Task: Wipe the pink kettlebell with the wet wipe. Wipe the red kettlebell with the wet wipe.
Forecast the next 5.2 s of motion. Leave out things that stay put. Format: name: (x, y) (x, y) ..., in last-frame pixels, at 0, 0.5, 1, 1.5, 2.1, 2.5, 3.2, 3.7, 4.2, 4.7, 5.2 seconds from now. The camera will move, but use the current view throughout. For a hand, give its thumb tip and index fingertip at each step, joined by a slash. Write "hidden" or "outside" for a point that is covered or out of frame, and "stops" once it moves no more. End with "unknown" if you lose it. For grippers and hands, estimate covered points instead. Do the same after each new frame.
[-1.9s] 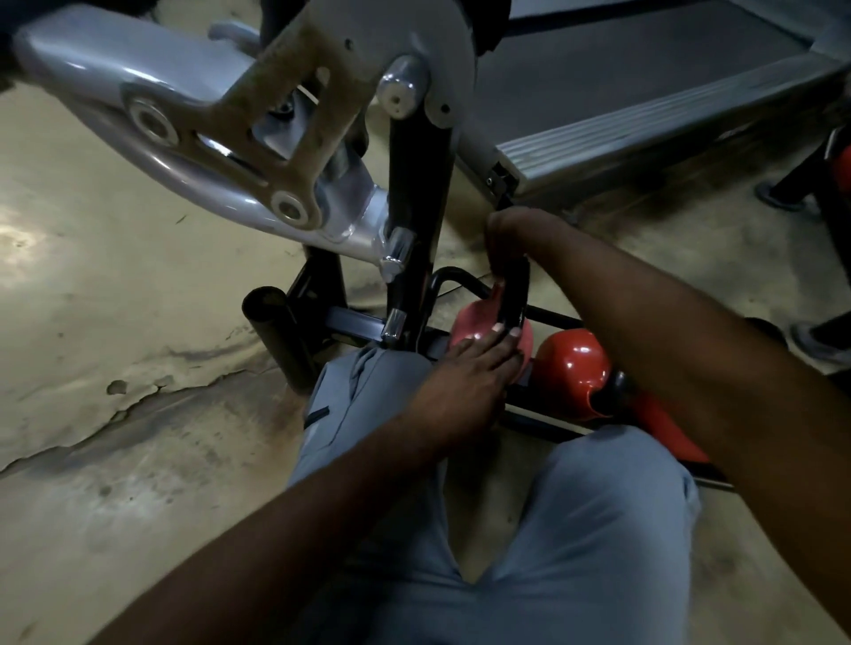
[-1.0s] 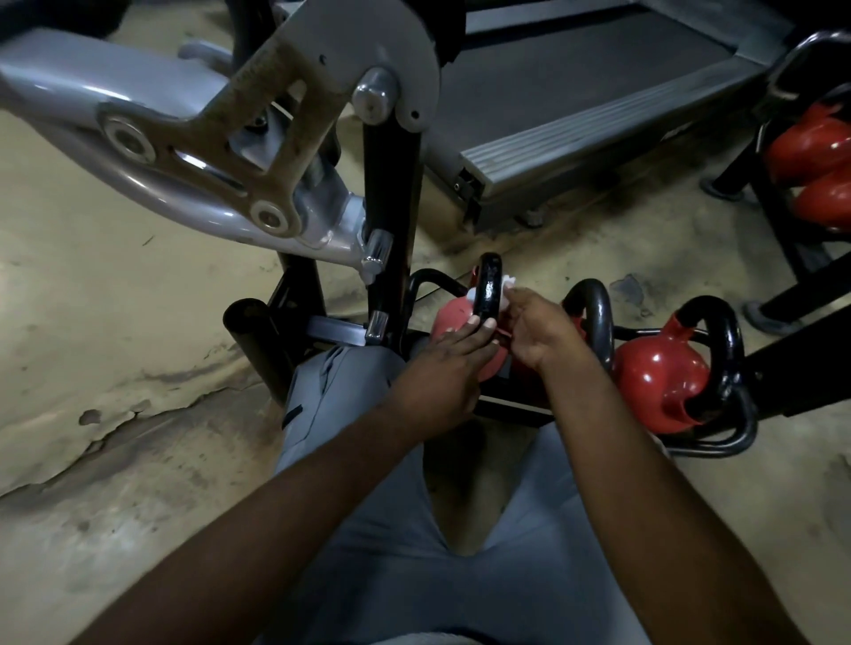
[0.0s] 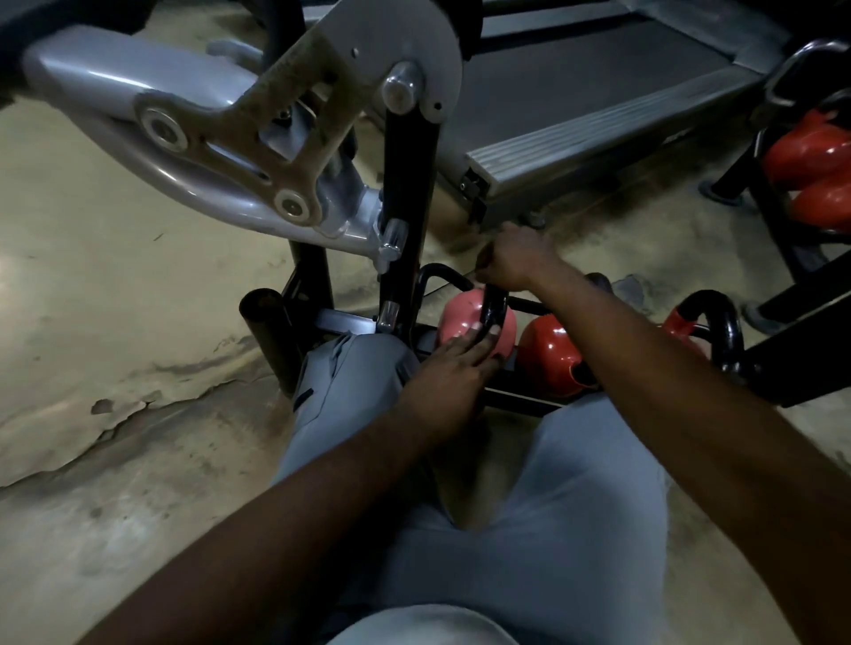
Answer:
white wet wipe: (500, 274) (512, 289) (485, 285) (490, 293) (513, 298) (494, 311) (507, 326) (500, 327) (495, 341) (618, 360) (616, 356)
left hand: (479, 398)/(500, 353) (476, 390)/(500, 352) (479, 408)/(496, 366) (474, 376)/(491, 346) (505, 251)/(506, 250) (505, 263)/(507, 253) (504, 262)/(508, 252) (503, 259)/(507, 251) (504, 258)/(507, 249) (596, 286)/(604, 271) (621, 312)/(614, 283)
right hand: (477, 273)/(484, 257) (510, 295)/(493, 297) (481, 284)/(485, 278) (502, 297)/(497, 285) (509, 314)/(498, 312) (503, 322)/(502, 317) (509, 335)/(501, 324) (511, 335)/(495, 340) (500, 355)/(502, 345) (623, 369)/(633, 349) (592, 370)/(613, 357)

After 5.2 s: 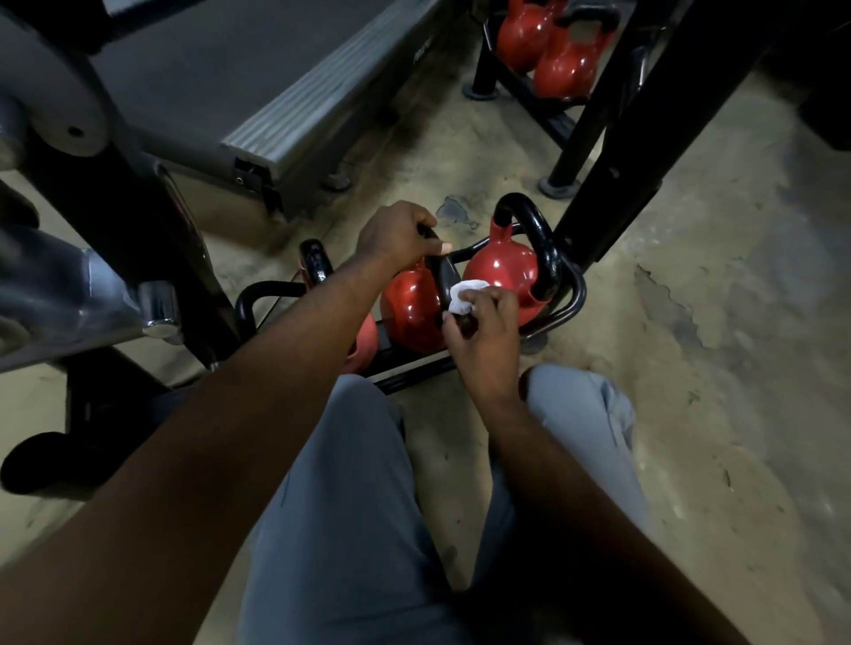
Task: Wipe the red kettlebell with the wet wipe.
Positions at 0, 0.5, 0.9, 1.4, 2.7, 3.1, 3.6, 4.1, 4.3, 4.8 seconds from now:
white wet wipe: (465, 295) (452, 327) (473, 311) (471, 299) (434, 245) (433, 236) (424, 221) (401, 247) (399, 231) (421, 219)
left hand: (451, 251)/(432, 225) (448, 248)/(431, 225) (445, 246)/(431, 222) (447, 246)/(433, 223) (487, 346)/(467, 293) (467, 312)/(458, 272) (465, 294)/(455, 263) stops
right hand: (453, 318)/(464, 297) (467, 341)/(455, 331) (464, 326)/(469, 318) (468, 306)/(468, 290) (437, 250)/(423, 240) (437, 236)/(420, 242) (433, 227)/(418, 222) (395, 251)/(393, 247) (400, 228)/(396, 231) (428, 224)/(423, 225)

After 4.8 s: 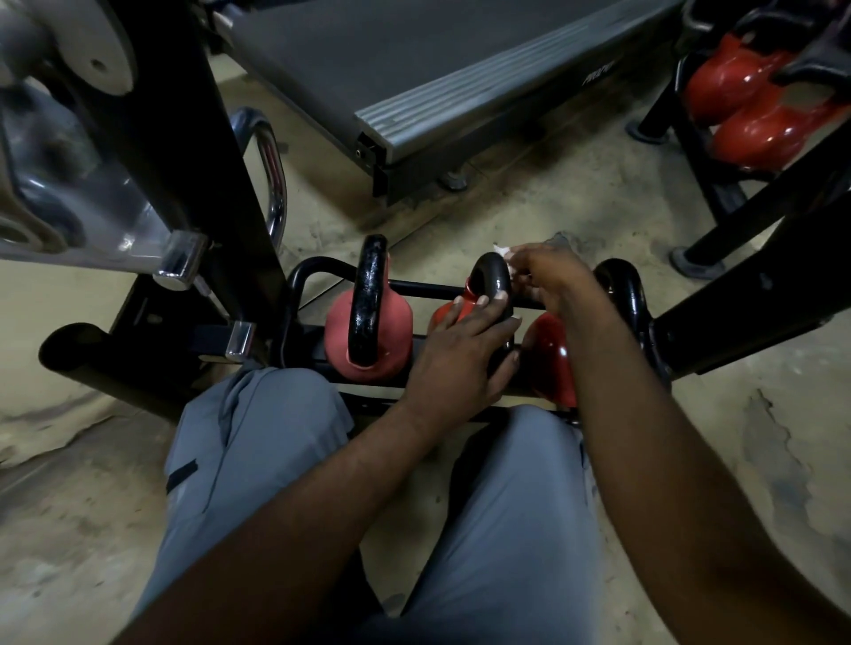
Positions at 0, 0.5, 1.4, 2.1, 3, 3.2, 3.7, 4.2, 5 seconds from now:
white wet wipe: (503, 253) (481, 251) (478, 293) (508, 265) (490, 248) (470, 254) (490, 258) (513, 262) (502, 288)
left hand: (514, 352)/(513, 316) (515, 351)/(515, 311) (516, 412)/(530, 352) (510, 397)/(516, 337) (500, 390)/(517, 332) (504, 393)/(518, 331) (497, 386)/(516, 336) (498, 385)/(515, 335) (515, 423)/(514, 363)
right hand: (509, 260)/(502, 259) (485, 248)/(484, 249) (472, 283)/(465, 267) (508, 261)/(513, 269) (489, 249)/(496, 252) (474, 252)/(487, 247) (498, 299)/(499, 302) (507, 266)/(512, 272) (500, 293)/(501, 292)

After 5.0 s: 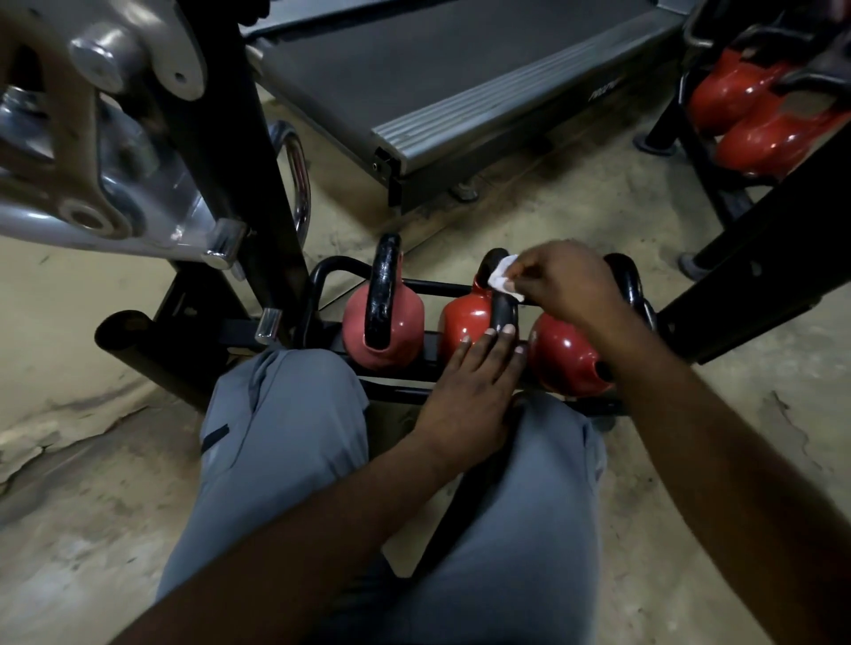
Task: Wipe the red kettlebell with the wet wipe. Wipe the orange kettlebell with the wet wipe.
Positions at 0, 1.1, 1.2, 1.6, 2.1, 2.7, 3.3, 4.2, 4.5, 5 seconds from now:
white wet wipe: (505, 277) (486, 292) (521, 293) (484, 323) (486, 295) (519, 297) (484, 331) (519, 347) (541, 368) (611, 354)
left hand: (518, 400)/(517, 345) (513, 426)/(521, 370) (502, 391)/(511, 341) (495, 257)/(502, 247) (515, 260)/(503, 250) (511, 257)/(507, 249) (515, 257)/(508, 246) (512, 257)/(507, 247) (521, 250)/(527, 228) (642, 290)/(643, 265)
right hand: (503, 281)/(504, 281) (485, 306)/(491, 304) (517, 300)/(518, 307) (517, 322)/(509, 327) (477, 322)/(489, 296) (517, 303)/(499, 292) (482, 354)/(484, 334) (515, 354)/(506, 347) (547, 370)/(546, 371) (608, 391)/(609, 366)

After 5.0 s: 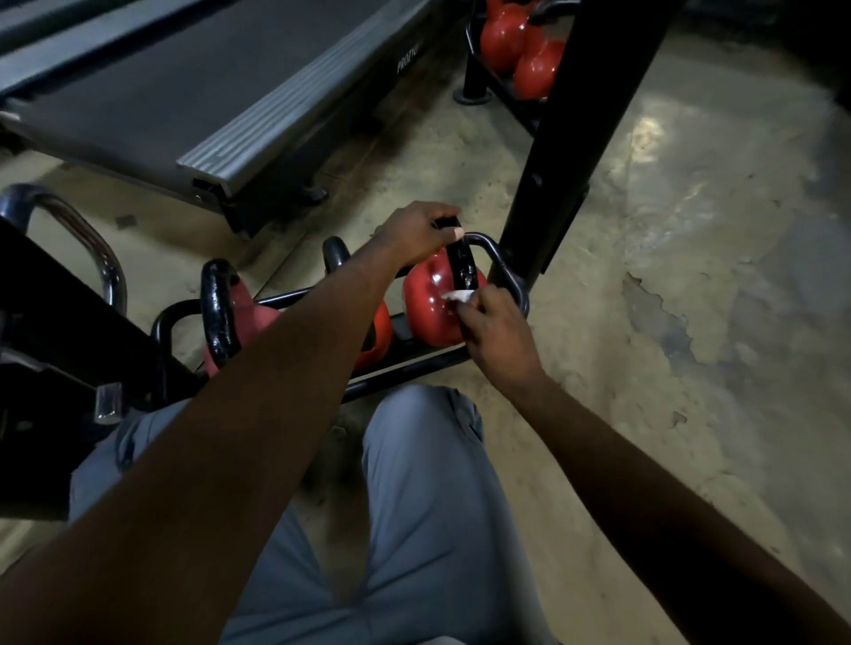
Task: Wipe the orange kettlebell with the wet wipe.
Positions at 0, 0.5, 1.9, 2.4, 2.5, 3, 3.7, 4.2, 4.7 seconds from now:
white wet wipe: (459, 295) (479, 294) (440, 237) (440, 214) (429, 216) (447, 205) (420, 220) (453, 206) hidden
left hand: (461, 230)/(457, 208) (458, 230)/(457, 209) (469, 339)/(474, 295) (471, 296)/(471, 252) (472, 306)/(471, 252) (472, 289)/(470, 252) (474, 296)/(470, 252) (469, 284)/(470, 254) (487, 330)/(478, 287)
right hand: (469, 327)/(461, 306) (479, 295)/(483, 294) (431, 237)/(433, 234) (441, 210)/(441, 217) (429, 217)/(435, 220) (452, 210)/(442, 207) (418, 220)/(431, 218) (455, 218)/(451, 210) (441, 238)/(442, 230)

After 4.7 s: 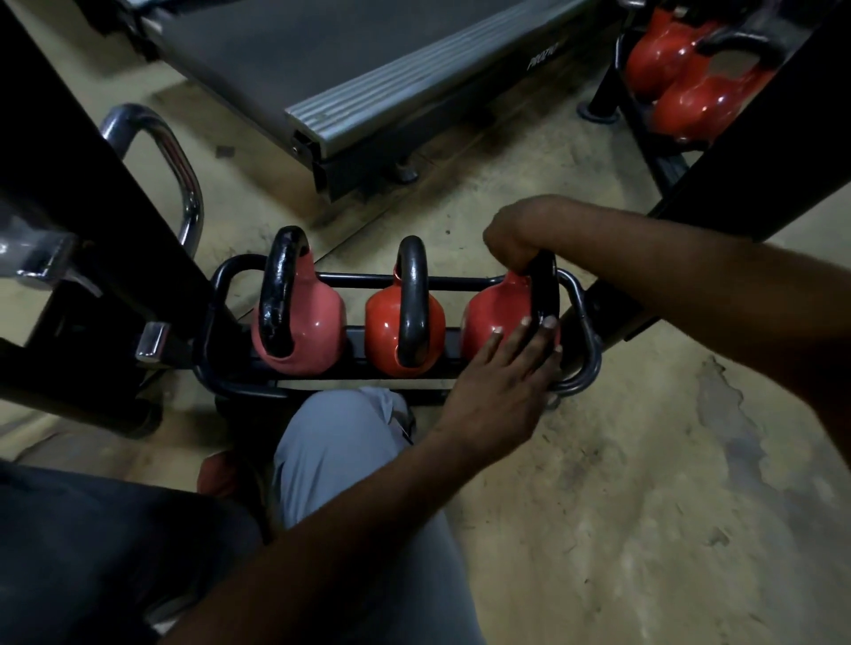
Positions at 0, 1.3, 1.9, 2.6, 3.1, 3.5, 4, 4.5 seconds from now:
white wet wipe: hidden (559, 264) (521, 303) (565, 306) (508, 316) (546, 306) (561, 327) hidden
left hand: (550, 394)/(554, 342) (533, 400)/(554, 347) (518, 434)/(544, 392) (517, 428)/(538, 392) (518, 434)/(545, 393) (517, 432)/(541, 392) (516, 433)/(539, 401) (493, 408)/(511, 378)
right hand: (528, 271)/(531, 262) (549, 267)/(549, 269) (521, 302)/(522, 293) (558, 313)/(554, 311) (518, 320)/(521, 301) (544, 322)/(543, 315) (561, 326)/(547, 318) (513, 327)/(513, 318)

